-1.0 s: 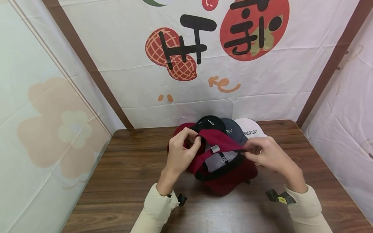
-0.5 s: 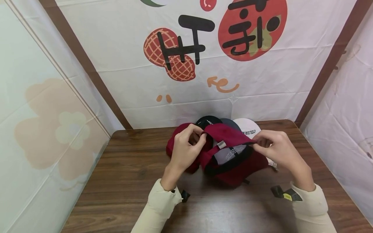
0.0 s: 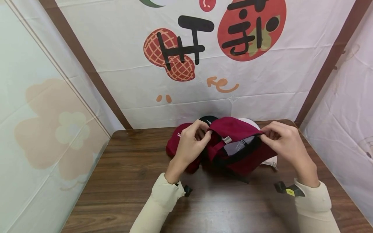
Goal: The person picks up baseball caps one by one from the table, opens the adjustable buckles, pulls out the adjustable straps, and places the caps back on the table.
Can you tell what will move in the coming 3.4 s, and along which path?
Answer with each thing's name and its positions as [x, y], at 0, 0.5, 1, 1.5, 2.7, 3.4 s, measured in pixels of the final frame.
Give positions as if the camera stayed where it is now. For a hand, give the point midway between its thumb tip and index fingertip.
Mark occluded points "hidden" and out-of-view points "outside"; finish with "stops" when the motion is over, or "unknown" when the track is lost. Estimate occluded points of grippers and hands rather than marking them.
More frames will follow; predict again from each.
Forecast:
burgundy baseball cap: [239, 145] [240, 134] [240, 125] [237, 117] [238, 121] hidden
left hand: [202, 131] [206, 126] [206, 122] [204, 121] [222, 132] unknown
right hand: [254, 135] [257, 123] [258, 112] [256, 108] [254, 120] unknown

